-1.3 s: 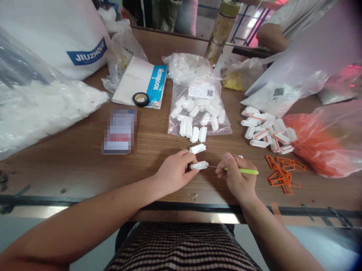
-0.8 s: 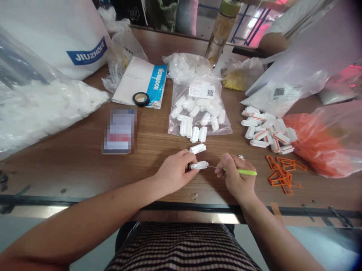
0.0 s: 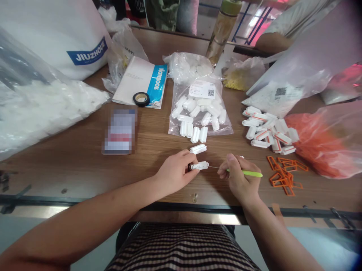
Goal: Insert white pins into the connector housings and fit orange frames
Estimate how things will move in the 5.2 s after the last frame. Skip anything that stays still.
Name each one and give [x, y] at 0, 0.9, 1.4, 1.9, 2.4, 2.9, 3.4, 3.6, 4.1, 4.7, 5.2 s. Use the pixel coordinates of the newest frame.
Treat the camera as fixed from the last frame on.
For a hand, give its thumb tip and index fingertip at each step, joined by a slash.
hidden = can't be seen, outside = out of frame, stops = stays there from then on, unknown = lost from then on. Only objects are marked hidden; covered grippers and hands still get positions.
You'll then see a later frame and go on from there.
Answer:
green-handled pick tool: [244, 172] [244, 174] [246, 170] [241, 167] [241, 174] [238, 174] [243, 173] [240, 173] [240, 167] [239, 165] [240, 168]
left hand: [197, 170]/[195, 170] [196, 170]/[195, 170] [197, 170]/[195, 169] [197, 169]/[195, 169] [197, 169]/[195, 170] [197, 169]/[196, 169] [197, 170]/[195, 169] [196, 170]/[194, 169] [197, 170]/[194, 169] [197, 171]/[194, 160] [197, 170]/[194, 161]
right hand: [228, 156]/[221, 171] [226, 157]/[220, 172] [229, 154]/[222, 170] [225, 152]/[220, 168] [226, 158]/[219, 173] [221, 159]/[217, 172] [227, 157]/[219, 171] [224, 156]/[217, 170] [227, 151]/[219, 167] stops

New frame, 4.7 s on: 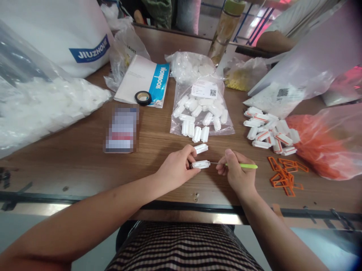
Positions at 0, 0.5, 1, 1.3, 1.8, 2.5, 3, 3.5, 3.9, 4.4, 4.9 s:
green-handled pick tool: [241, 165] [242, 168] [238, 168] [263, 167] [255, 177] [264, 182] stops
orange plastic frame: hidden hidden hidden hidden hidden hidden hidden [266, 164] [221, 162] [212, 165] [212, 165]
left hand: [198, 170]/[195, 159] [198, 170]/[196, 161] [198, 170]/[197, 160] [197, 169]/[201, 161] [204, 170]/[204, 163] [200, 163]/[198, 158] [202, 163]/[200, 160] [208, 168]/[207, 163] [208, 170]/[209, 157] [208, 173]/[208, 162] [207, 172]/[208, 162]
right hand: [227, 150]/[220, 165] [228, 151]/[220, 167] [222, 153]/[217, 169] [244, 152]/[237, 164] [255, 174]/[242, 166] [300, 170]/[302, 170] [297, 168]/[301, 169] [271, 166]/[269, 168] [223, 167]/[221, 171] [214, 173]/[213, 176] [213, 171]/[213, 175]

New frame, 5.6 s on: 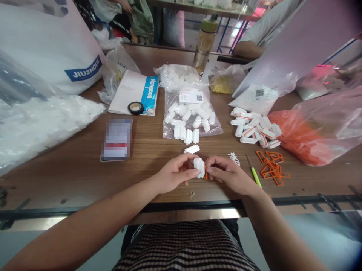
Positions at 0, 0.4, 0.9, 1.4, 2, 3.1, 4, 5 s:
white connector housing: [199, 167] [192, 156] [193, 158] [193, 158] [193, 158] [194, 161] [196, 163] [198, 164]
orange plastic frame: [205, 172] [201, 160] [202, 158] [202, 157] [201, 159] [201, 161] [202, 162] [204, 163]
left hand: [201, 172]/[202, 163] [194, 158]/[193, 151] [194, 159]/[194, 153] [195, 159]/[194, 153] [195, 159]/[194, 153] [199, 166]/[197, 159] [200, 169]/[200, 161] [199, 171]/[200, 163]
right hand: [208, 168]/[208, 174] [206, 170]/[204, 169] [202, 167]/[197, 164] [206, 164]/[201, 159] [206, 163]/[204, 163] [203, 172]/[200, 166] [204, 172]/[202, 167] [204, 171]/[203, 169]

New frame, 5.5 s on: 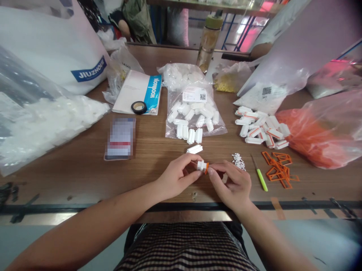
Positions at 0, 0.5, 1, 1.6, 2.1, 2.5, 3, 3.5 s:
orange plastic frame: [207, 167] [206, 167] [205, 167] [206, 169] [200, 163] [198, 161] stops
left hand: [200, 173]/[203, 164] [200, 173]/[203, 164] [202, 175]/[204, 166] [205, 177]/[205, 171] [203, 169]/[200, 162] [199, 163]/[197, 157] [199, 163]/[198, 157] [199, 163]/[200, 155]
right hand: [209, 171]/[208, 171] [208, 171]/[207, 166] [205, 172]/[204, 167] [205, 172]/[206, 170] [204, 170]/[204, 168] [203, 173]/[202, 167] [207, 174]/[204, 171] [207, 175]/[204, 172]

